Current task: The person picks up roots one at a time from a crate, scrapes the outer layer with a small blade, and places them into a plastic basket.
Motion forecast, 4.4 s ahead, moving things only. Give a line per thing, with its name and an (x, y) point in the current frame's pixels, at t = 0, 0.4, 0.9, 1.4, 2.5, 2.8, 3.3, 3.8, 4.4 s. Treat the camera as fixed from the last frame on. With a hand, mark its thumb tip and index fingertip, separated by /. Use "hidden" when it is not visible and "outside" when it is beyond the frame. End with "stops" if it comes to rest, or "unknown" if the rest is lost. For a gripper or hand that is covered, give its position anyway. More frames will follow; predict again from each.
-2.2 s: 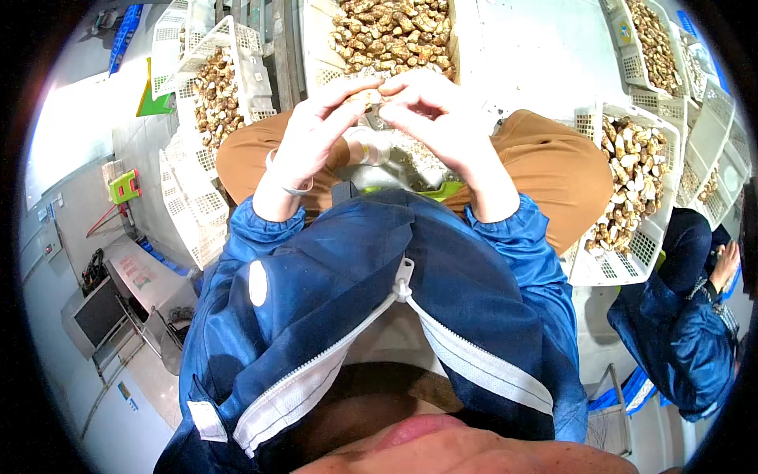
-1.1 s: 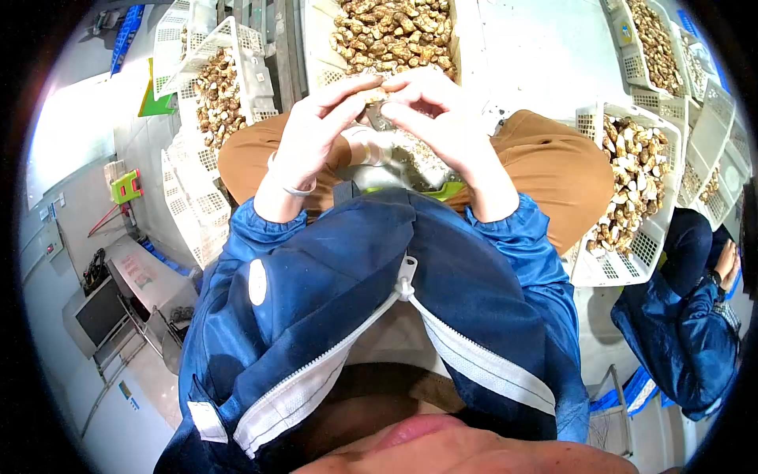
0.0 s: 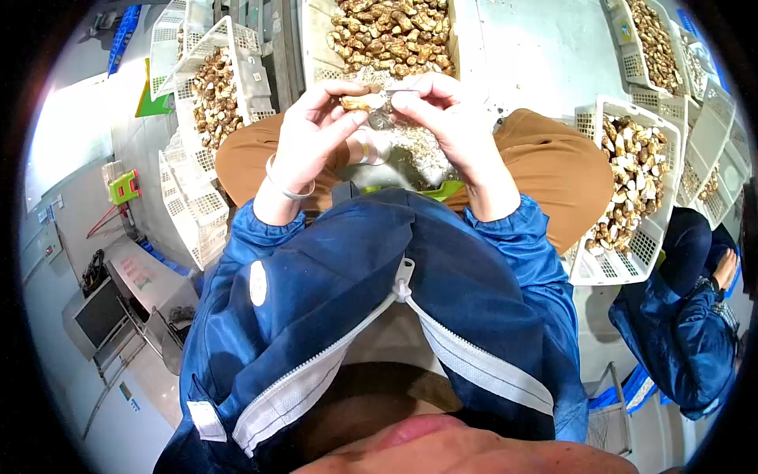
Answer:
small metal blade: (400, 94) (399, 93) (390, 99) (383, 105) (387, 107) (391, 102) (390, 100) (405, 92) (388, 101)
left hand: (362, 115)/(362, 89) (361, 117)/(367, 96) (224, 92)/(218, 86) (366, 26)/(354, 20) (363, 110)/(375, 89) (359, 103)/(374, 79) (360, 110)/(380, 87) (347, 92)/(378, 91) (333, 83)/(368, 96)
right hand: (397, 100)/(399, 104) (397, 101)/(397, 103) (384, 129)/(396, 131) (392, 107)/(401, 110) (394, 116)/(401, 112) (398, 111)/(404, 111) (394, 106)/(397, 102) (404, 103)/(408, 105) (391, 108)/(398, 112)

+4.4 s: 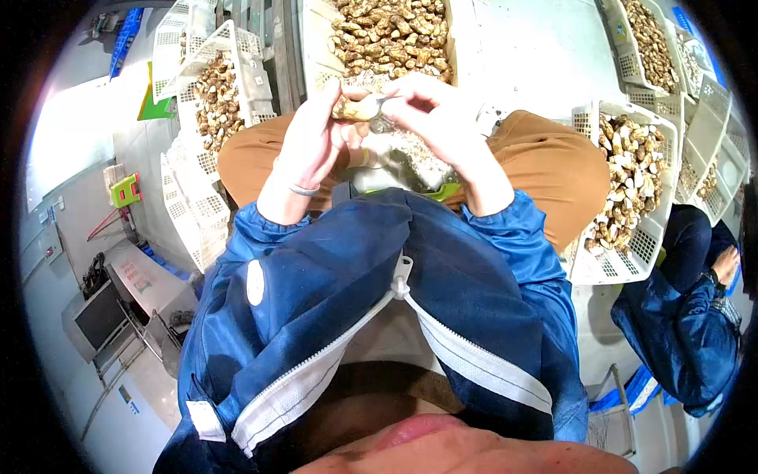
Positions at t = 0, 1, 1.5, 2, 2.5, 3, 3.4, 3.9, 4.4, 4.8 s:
small metal blade: (384, 100) (375, 117) (389, 86) (390, 91) (392, 98) (377, 105) (381, 98) (382, 99) (380, 109) hidden
short brown root: hidden hidden hidden (362, 97) (366, 108) (361, 113) (363, 111) (353, 118) (253, 110) hidden
left hand: (331, 83)/(364, 95) (301, 54)/(314, 51) (360, 59)/(357, 58) (355, 105)/(363, 85) (366, 123)/(373, 95) (354, 110)/(365, 99) (357, 106)/(372, 103) (349, 100)/(372, 108) (240, 106)/(257, 108) (337, 52)/(333, 47)
right hand: (387, 105)/(394, 110) (376, 122)/(386, 123) (394, 93)/(398, 93) (380, 104)/(387, 102) (394, 106)/(398, 111) (382, 111)/(388, 113) (385, 104)/(387, 104) (382, 109)/(387, 112) (377, 118)/(386, 123) (371, 132)/(383, 132)

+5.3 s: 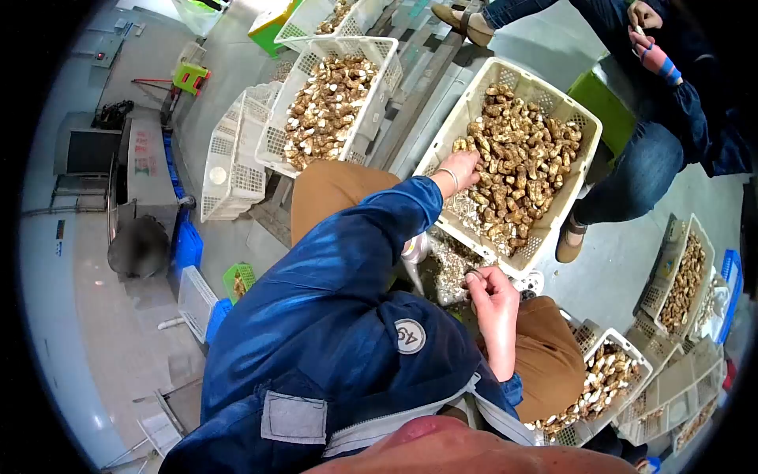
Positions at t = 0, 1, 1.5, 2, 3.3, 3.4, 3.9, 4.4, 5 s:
left hand: (474, 174)/(475, 162) (453, 309)/(464, 285) (447, 312)/(464, 286) (447, 312)/(465, 286) (447, 307)/(464, 289) (447, 310)/(466, 293) (446, 311)/(465, 296) (441, 316)/(455, 303) (448, 307)/(457, 291)
right hand: (472, 278)/(474, 282) (467, 319)/(472, 316) (469, 320)/(471, 316) (473, 311)/(473, 308) (476, 321)/(475, 319) (479, 319)/(477, 319) (465, 322)/(467, 315) (477, 318)/(475, 319) (468, 321)/(475, 319)

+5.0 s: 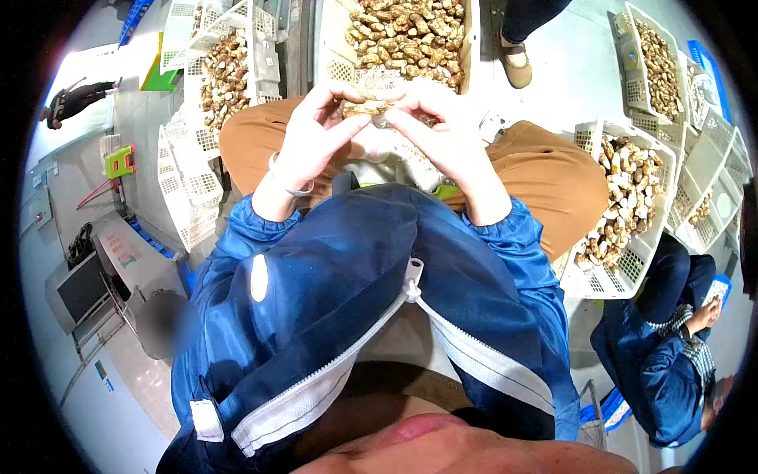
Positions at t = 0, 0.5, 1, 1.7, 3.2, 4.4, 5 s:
small metal blade: (386, 108) (391, 112) (395, 115) hidden hidden hidden (384, 35)
tapered tan root: (365, 109) (309, 105) hidden hidden hidden hidden hidden
thick brown root: hidden hidden hidden hidden hidden (211, 122) (350, 35)
left hand: (365, 120)/(361, 99) (316, 116)/(309, 97) (267, 33)/(275, 27) (375, 63)/(372, 65) (348, 81)/(351, 79) (190, 116)/(204, 97) (343, 37)/(361, 21)
right hand: (393, 120)/(401, 116) (395, 120)/(400, 122) (392, 123)/(402, 119) (389, 114)/(396, 117) (409, 164)/(414, 156) (355, 134)/(367, 139) (383, 42)/(390, 43)

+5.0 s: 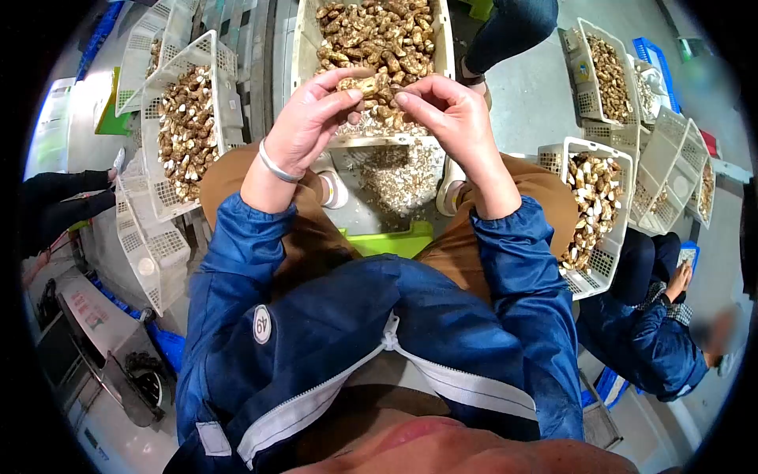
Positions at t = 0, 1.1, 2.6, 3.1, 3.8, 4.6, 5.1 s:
small metal blade: (399, 90) (420, 119) (422, 126) (402, 141) (402, 138) (420, 121) (406, 132)
thick brown root: (361, 87) (380, 130) (387, 136) (382, 139) (392, 132) (391, 143) (387, 142)
left hand: (358, 90)/(370, 70) (383, 146)/(394, 119) (390, 156)/(402, 123) (382, 152)/(393, 125) (391, 141)/(397, 119) (392, 135)/(404, 129) (378, 122)/(397, 113)
right hand: (401, 99)/(404, 99) (422, 126)/(418, 125) (424, 135)/(421, 133) (406, 146)/(410, 141) (410, 149)/(413, 142) (424, 130)/(420, 127) (412, 141)/(413, 132)

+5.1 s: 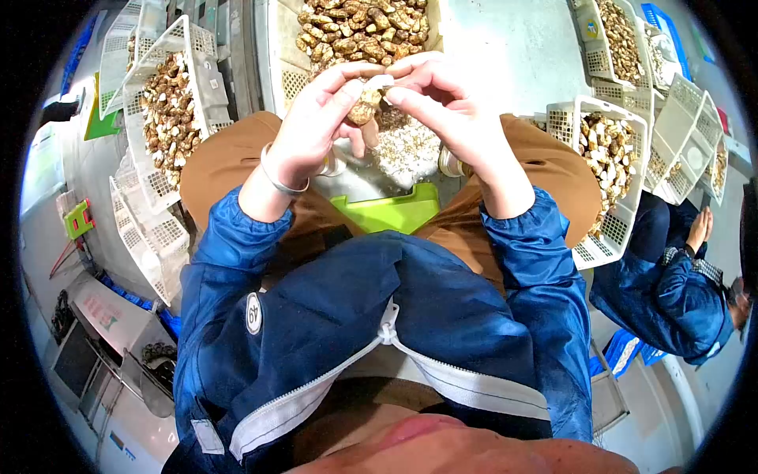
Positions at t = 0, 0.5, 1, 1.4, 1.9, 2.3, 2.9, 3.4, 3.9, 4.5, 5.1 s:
small metal blade: (387, 89) (397, 82) hidden hidden hidden (403, 80) (405, 77) (420, 70) (403, 80) (399, 84) (414, 75)
thick brown root: (367, 102) (358, 107) (197, 69) hidden hidden hidden hidden hidden hidden hidden hidden
plump brown root: hidden hidden hidden hidden (398, 45) (372, 79) (378, 84) stops
left hand: (354, 80)/(378, 69) (344, 91)/(372, 82) (170, 77)/(198, 52) (376, 18)/(386, 13) (401, 50)/(408, 37) (386, 93)/(395, 67) (389, 97)/(399, 65) (388, 100)/(397, 65) (387, 85)/(400, 57) (379, 95)/(391, 53) (383, 93)/(394, 50)
right hand: (395, 99)/(396, 88) (395, 101)/(397, 101) (394, 137)/(388, 120) (434, 110)/(436, 97) (445, 82)/(448, 80) (409, 92)/(411, 87) (413, 84)/(418, 86) (425, 75)/(422, 77) (415, 85)/(417, 84) (412, 91)/(416, 91) (420, 80)/(423, 82)

